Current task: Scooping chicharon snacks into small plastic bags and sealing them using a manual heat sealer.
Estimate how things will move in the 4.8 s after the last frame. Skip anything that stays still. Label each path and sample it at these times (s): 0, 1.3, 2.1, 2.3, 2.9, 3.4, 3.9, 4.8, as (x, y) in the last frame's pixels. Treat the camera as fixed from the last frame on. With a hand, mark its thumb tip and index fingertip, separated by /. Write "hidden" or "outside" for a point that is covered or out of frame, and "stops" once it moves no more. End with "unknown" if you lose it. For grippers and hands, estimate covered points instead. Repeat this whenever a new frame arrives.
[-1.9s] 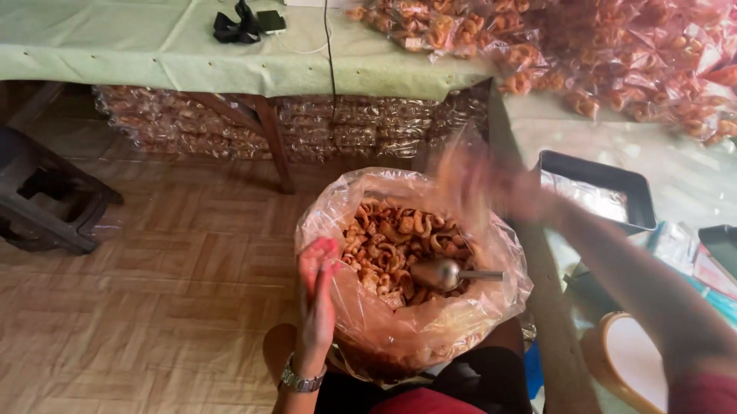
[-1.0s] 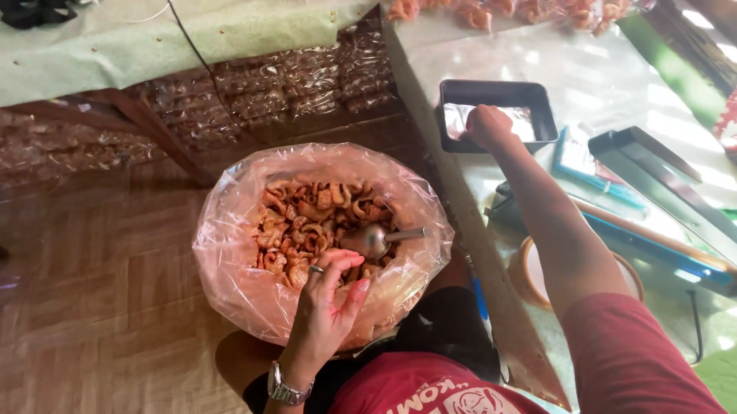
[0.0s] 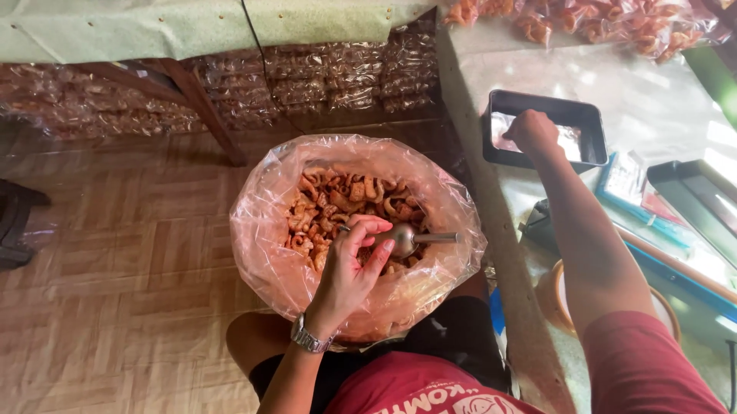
metal scoop: (403, 239) (365, 210) (378, 246) (381, 256) (366, 231) (393, 198) (385, 203) (383, 189)
small clear plastic snack bag: (507, 132) (258, 210) (302, 221) (308, 241) (259, 230) (321, 210) (355, 214) (351, 210)
left hand: (393, 241)/(391, 230) (267, 234)/(258, 236) (292, 246)/(291, 243) (296, 244)/(292, 246) (265, 239)/(266, 237) (320, 217)/(321, 212) (348, 206)/(348, 205) (337, 208)/(339, 208)
right hand: (506, 133)/(508, 132) (393, 204)/(392, 204) (400, 234)/(397, 225) (395, 236)/(387, 232) (395, 229)/(393, 226) (430, 201)/(423, 192) (421, 207)/(414, 194) (437, 177)/(435, 186)

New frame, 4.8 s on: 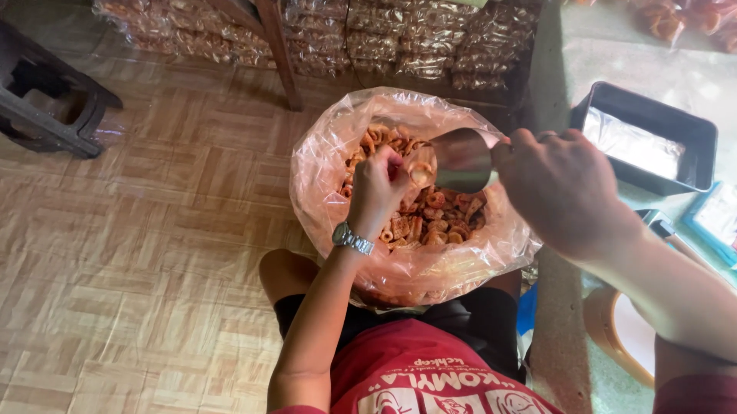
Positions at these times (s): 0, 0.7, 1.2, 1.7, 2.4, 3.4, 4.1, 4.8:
metal scoop: (461, 160) (430, 227) stops
small clear plastic snack bag: (416, 176) (390, 192) (405, 192) (415, 176) (498, 182) (544, 191) (595, 200) (725, 317)
left hand: (402, 170)/(404, 171) (378, 170)/(377, 169) (393, 169)/(392, 170) (403, 159)/(403, 161) (492, 247)/(521, 195) (513, 213)/(524, 160) (562, 242)/(553, 217) (718, 286)/(727, 278)
right hand: (523, 160)/(517, 169) (455, 214)/(449, 212) (434, 199)/(441, 191) (427, 185)/(430, 146) (531, 170)/(534, 172) (572, 195)/(557, 191) (711, 232)/(686, 177) (669, 329)/outside

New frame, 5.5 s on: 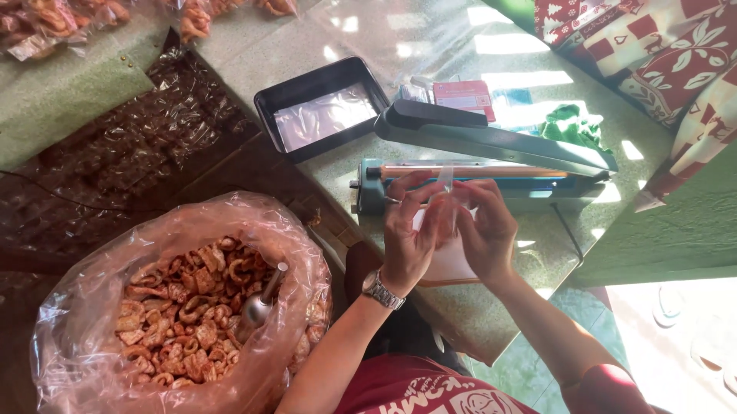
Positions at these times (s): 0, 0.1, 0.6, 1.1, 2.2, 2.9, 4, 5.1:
small clear plastic snack bag: (444, 209) (444, 211) (450, 240) (434, 212) (437, 217) (437, 217) (438, 202) hidden
left hand: (441, 203)/(443, 184) (445, 199)/(446, 191) (440, 211)/(422, 216) (407, 165)/(392, 169) (410, 109)/(421, 121) (413, 118)/(398, 132) (395, 98)/(401, 93) (169, 300)/(93, 270)
right hand: (455, 206)/(459, 188) (458, 197)/(457, 189) (495, 211)/(499, 215) (455, 170)/(457, 173) (404, 107)/(409, 75) (469, 196)/(455, 221) (445, 207)/(431, 204) (207, 33)/(190, 23)

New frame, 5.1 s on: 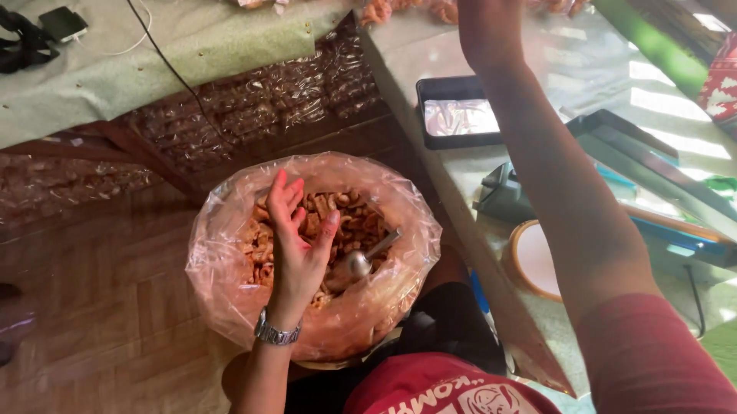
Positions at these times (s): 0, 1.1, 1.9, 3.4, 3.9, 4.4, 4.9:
metal scoop: (354, 266) (354, 266) (354, 266) (297, 228) (326, 246) (337, 261) (339, 269)
small clear plastic snack bag: hidden (444, 152) (405, 134) (205, 281) (215, 276) (212, 275) (241, 291)
black rectangular tray: (470, 112) (476, 134) (486, 132) stops
left hand: (337, 214)/(284, 172) (434, 158)/(436, 150) (387, 131)/(389, 127) (208, 294)/(203, 291) (225, 286)/(222, 279) (227, 287)/(230, 280) (240, 278)/(238, 270)
right hand: (428, 18)/(421, 6) (444, 176)/(457, 167) (427, 122)/(425, 122) (331, 223)/(333, 216) (362, 229)/(345, 216) (361, 240)/(361, 240) (364, 252)/(358, 250)

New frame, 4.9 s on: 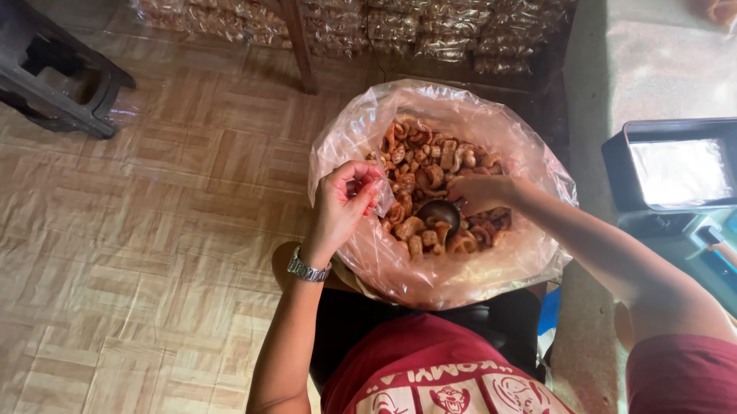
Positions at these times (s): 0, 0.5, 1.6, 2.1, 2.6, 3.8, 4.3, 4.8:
metal scoop: (438, 217) (432, 203) (492, 169) (514, 180) (494, 206) stops
small clear plastic snack bag: (375, 193) (367, 170) (455, 174) (432, 176) (464, 187) (540, 173) (632, 201) outside
left hand: (381, 181)/(382, 172) (379, 174)/(383, 168) (448, 170)/(451, 169) (419, 158)/(419, 160) (462, 156)/(462, 151) (539, 240)/(508, 225) (598, 263)/(627, 185) (725, 346)/outside
right hand: (461, 214)/(453, 208) (470, 205)/(456, 198) (550, 192)/(545, 185) (562, 196)/(556, 182) (501, 204)/(515, 171) (574, 148)/(587, 150) (675, 250)/(658, 192) outside

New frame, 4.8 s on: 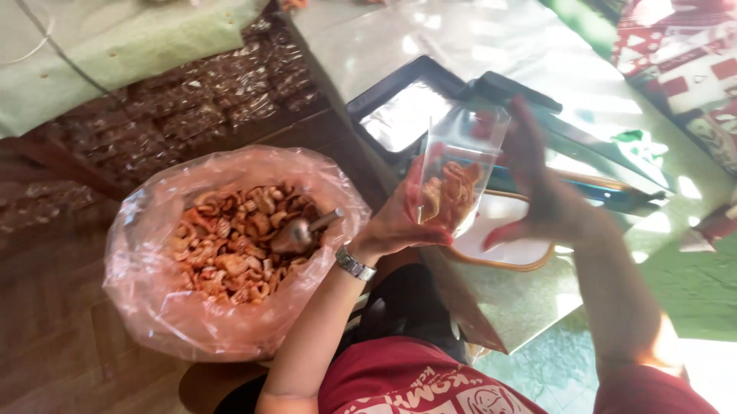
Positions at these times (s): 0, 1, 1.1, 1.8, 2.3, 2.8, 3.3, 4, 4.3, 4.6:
small clear plastic snack bag: (457, 173) (504, 192) (507, 192) (510, 206) (488, 197) (485, 198) (486, 191) (486, 201) stops
blue manual heat sealer: (564, 161) (564, 161) (564, 161) (564, 161) (564, 161) (564, 161) (564, 161) (547, 160) stops
left hand: (451, 238)/(437, 144) (489, 204)/(493, 169) (494, 199)/(501, 172) (500, 184)/(492, 182) (471, 154)/(452, 155) (466, 158)/(473, 163) (466, 128)/(472, 129) (472, 113)/(459, 121) (481, 114)/(463, 122) (479, 113)/(460, 122)
right hand: (488, 243)/(519, 105) (519, 206)/(515, 180) (511, 203)/(517, 178) (551, 204)/(555, 207) (515, 168)/(516, 173) (520, 168)/(521, 177) (551, 60)/(559, 21) (500, 129)/(502, 109) (524, 203)/(508, 221) (489, 196)/(483, 205)

